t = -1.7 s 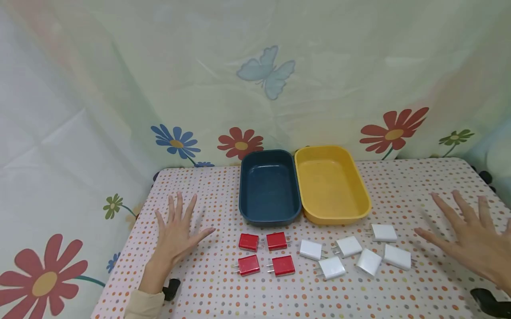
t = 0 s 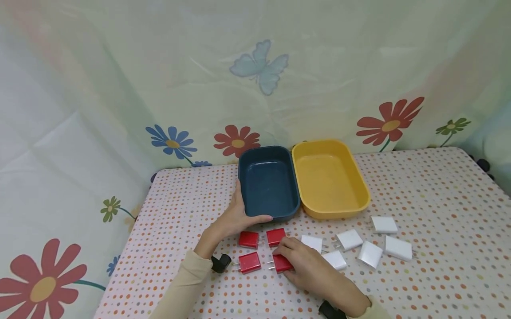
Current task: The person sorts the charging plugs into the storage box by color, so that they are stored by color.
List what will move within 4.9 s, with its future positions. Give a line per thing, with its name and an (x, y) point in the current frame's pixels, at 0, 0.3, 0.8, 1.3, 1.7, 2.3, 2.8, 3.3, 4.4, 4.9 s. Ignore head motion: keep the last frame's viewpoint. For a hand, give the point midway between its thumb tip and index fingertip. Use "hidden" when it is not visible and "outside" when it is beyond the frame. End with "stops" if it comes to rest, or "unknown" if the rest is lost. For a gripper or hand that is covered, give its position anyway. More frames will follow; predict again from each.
red charging plug: (282, 262) (283, 264) (286, 223) (263, 196) (260, 200) stops
red charging plug: (249, 262) (249, 262) (249, 262) (249, 262) (249, 262) (249, 262) (249, 262) (249, 262) (250, 264) (257, 272)
right hand: (290, 265) (290, 268) (291, 228) (270, 198) (268, 203) (267, 201) (266, 198) (263, 208) (258, 267) (263, 274)

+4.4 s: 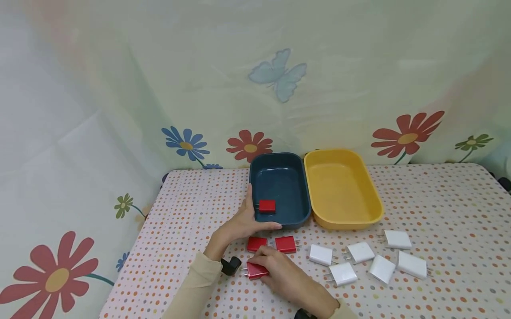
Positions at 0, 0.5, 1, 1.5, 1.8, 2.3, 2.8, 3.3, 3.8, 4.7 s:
red charging plug: (257, 269) (264, 278) (288, 235) (275, 184) (272, 181) (272, 186) (265, 188) (265, 191) stops
right hand: (265, 273) (270, 281) (292, 238) (284, 187) (281, 183) (281, 187) (274, 188) (275, 192) (272, 188) (299, 243)

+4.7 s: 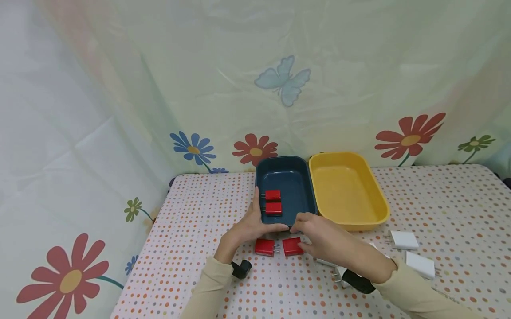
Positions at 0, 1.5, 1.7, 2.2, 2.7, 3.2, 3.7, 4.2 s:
red charging plug: (292, 246) (293, 258) (295, 258) (291, 215) (286, 196) (289, 203) (289, 205) (293, 206)
right hand: (306, 243) (300, 262) (301, 263) (295, 221) (293, 200) (299, 205) (300, 208) (294, 204)

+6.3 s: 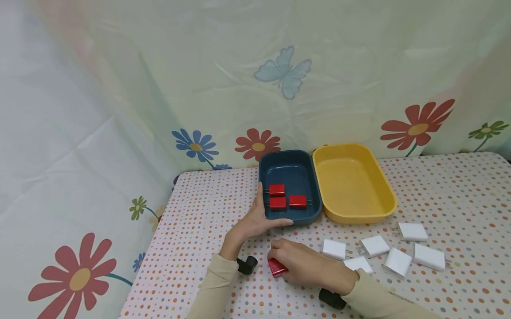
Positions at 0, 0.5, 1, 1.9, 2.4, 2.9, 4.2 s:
red charging plug: (277, 267) (293, 232) (287, 181) (290, 182) (292, 185) (293, 186) (297, 188)
right hand: (288, 269) (297, 237) (295, 185) (301, 184) (302, 187) (303, 187) (335, 247)

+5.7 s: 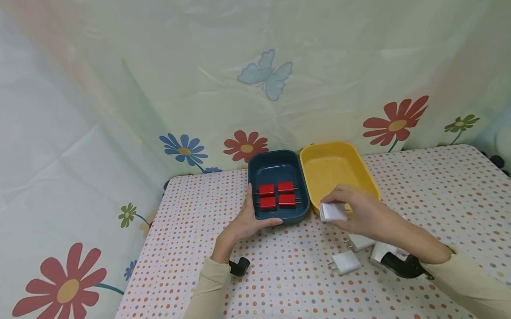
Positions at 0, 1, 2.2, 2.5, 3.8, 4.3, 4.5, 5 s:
white charging plug: (333, 212) (348, 198) (354, 198) stops
white charging plug: (346, 261) (346, 261) (346, 261) (346, 261) (346, 267) (347, 237) (342, 208) (332, 194)
right hand: (338, 216) (356, 198) (350, 196) (341, 229) (353, 274) (349, 244) (345, 213) (334, 197)

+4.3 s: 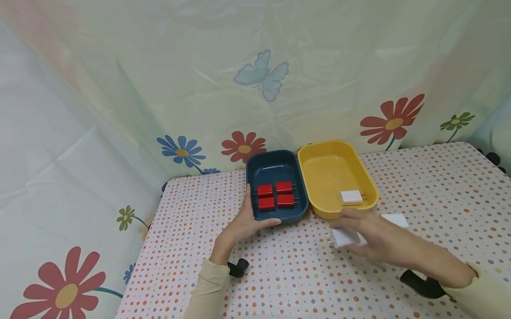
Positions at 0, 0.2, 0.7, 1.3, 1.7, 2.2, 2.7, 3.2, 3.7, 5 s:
white charging plug: (345, 236) (340, 207) (330, 193) (325, 199) stops
white charging plug: (360, 239) (360, 239) (360, 239) (360, 239) (360, 239) (360, 239) (360, 239) (361, 241) (357, 245) (327, 177)
right hand: (347, 243) (343, 213) (332, 197) (330, 201) (331, 199) (352, 209) (369, 244) (363, 248) (359, 251) (331, 181)

